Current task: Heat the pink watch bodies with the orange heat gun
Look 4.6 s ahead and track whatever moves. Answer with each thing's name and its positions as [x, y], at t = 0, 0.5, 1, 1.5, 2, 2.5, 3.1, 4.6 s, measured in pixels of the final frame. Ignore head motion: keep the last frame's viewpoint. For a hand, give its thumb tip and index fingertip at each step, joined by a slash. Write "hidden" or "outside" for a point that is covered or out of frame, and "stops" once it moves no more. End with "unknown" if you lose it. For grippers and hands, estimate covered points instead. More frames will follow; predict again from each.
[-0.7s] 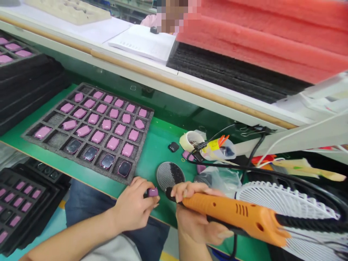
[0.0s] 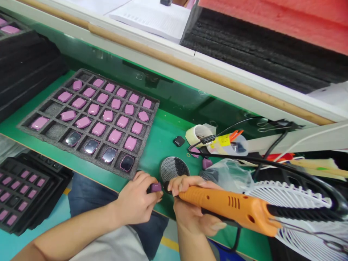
orange corded heat gun: [224, 204] [219, 202] [212, 199] [249, 236] [247, 222] [244, 207] [225, 188] [239, 219]
pink watch body: [156, 188] [156, 188] [155, 184] [158, 197] [58, 127] [53, 130] stops
pink watch body: [39, 123] [39, 123] [39, 123] [39, 123] [39, 123] [34, 120] [151, 185] [156, 184]
left hand: [159, 196]/[161, 195] [159, 197]/[162, 195] [157, 196]/[161, 192] [153, 199]/[165, 191] [51, 132]/[60, 132] [51, 113]/[42, 115] [134, 184]/[153, 172] [159, 190]/[161, 188]
right hand: [228, 231]/[202, 186] [219, 225]/[197, 183] [212, 226]/[194, 185] [242, 244]/[221, 211] unknown

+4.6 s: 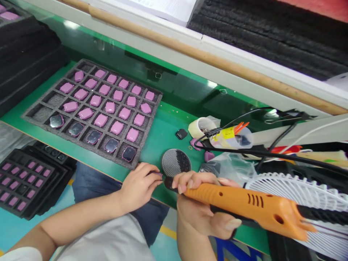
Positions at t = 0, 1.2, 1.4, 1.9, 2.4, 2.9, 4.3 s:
orange corded heat gun: [239, 204] [242, 210] [238, 209] [228, 193] [219, 189] [211, 186] [233, 193]
left hand: [160, 180]/[162, 179] [159, 180]/[160, 181] [159, 180]/[160, 181] [159, 184]/[162, 181] [159, 184]/[162, 181] [158, 184]/[161, 182] [161, 190]/[163, 184]
right hand: [242, 224]/[224, 181] [245, 230]/[223, 186] [243, 229]/[223, 187] [227, 209]/[214, 174] [218, 208]/[205, 173] [202, 202]/[198, 171] [239, 216]/[213, 176]

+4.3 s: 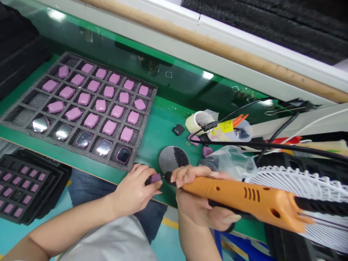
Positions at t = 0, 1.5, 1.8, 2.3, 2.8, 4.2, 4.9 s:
orange corded heat gun: [237, 196] [246, 197] [239, 191] [254, 206] [235, 202] [245, 197] [264, 213]
right hand: [244, 223]/[214, 177] [253, 218]/[223, 177] [242, 211]/[218, 174] [256, 227]/[224, 180] [239, 230]/[210, 182] [253, 221]/[219, 177] [263, 236]/[226, 184]

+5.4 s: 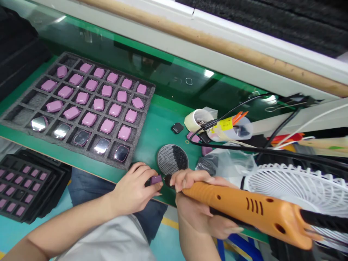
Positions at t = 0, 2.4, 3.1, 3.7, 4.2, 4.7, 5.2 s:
orange corded heat gun: [238, 205] [227, 182] [232, 184] [229, 184] [243, 195] [228, 194] [218, 190]
pink watch body: [156, 180] hidden [20, 115] stops
pink watch body: [54, 106] [53, 104] [154, 178] stops
left hand: [158, 191]/[162, 184] [65, 105]/[64, 100] [158, 185]/[161, 180] stops
right hand: [243, 237]/[211, 184] [241, 200]/[228, 168] [234, 198]/[217, 166] [232, 203]/[217, 168] [246, 217]/[228, 175] [229, 215]/[212, 174] [214, 214]/[202, 172]

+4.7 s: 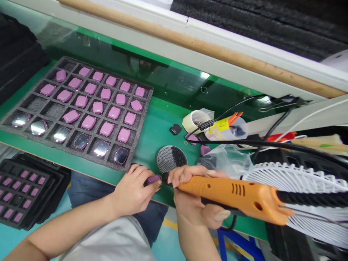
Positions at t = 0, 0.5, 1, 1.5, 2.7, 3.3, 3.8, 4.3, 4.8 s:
orange corded heat gun: [226, 194] [216, 190] [217, 188] [227, 181] [247, 202] [222, 194] [213, 194] [230, 182] [225, 180]
right hand: [227, 213]/[210, 174] [213, 214]/[200, 172] [220, 215]/[202, 173] [234, 201]/[211, 167] [254, 227]/[219, 179] [228, 221]/[201, 175] [215, 223]/[193, 175] [236, 201]/[210, 166] [228, 200]/[205, 166]

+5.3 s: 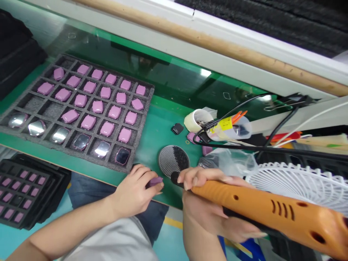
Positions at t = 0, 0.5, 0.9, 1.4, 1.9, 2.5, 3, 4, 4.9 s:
orange corded heat gun: [260, 209] [236, 206] [224, 201] [217, 198] [235, 179] [228, 176] [253, 193] [253, 210] [229, 190]
left hand: [159, 190]/[163, 184] [156, 189]/[163, 185] [155, 189]/[163, 185] [159, 189]/[161, 184] [159, 190]/[161, 180] [155, 189]/[163, 183] [158, 187]/[162, 180] [158, 181]/[158, 180] [155, 185]/[161, 181]
right hand: [264, 236]/[225, 181] [240, 237]/[210, 182] [243, 231]/[203, 180] [226, 232]/[197, 180] [224, 181]/[220, 161] [224, 185]/[213, 160] [248, 203]/[230, 170] [259, 236]/[225, 184] [231, 213]/[210, 171]

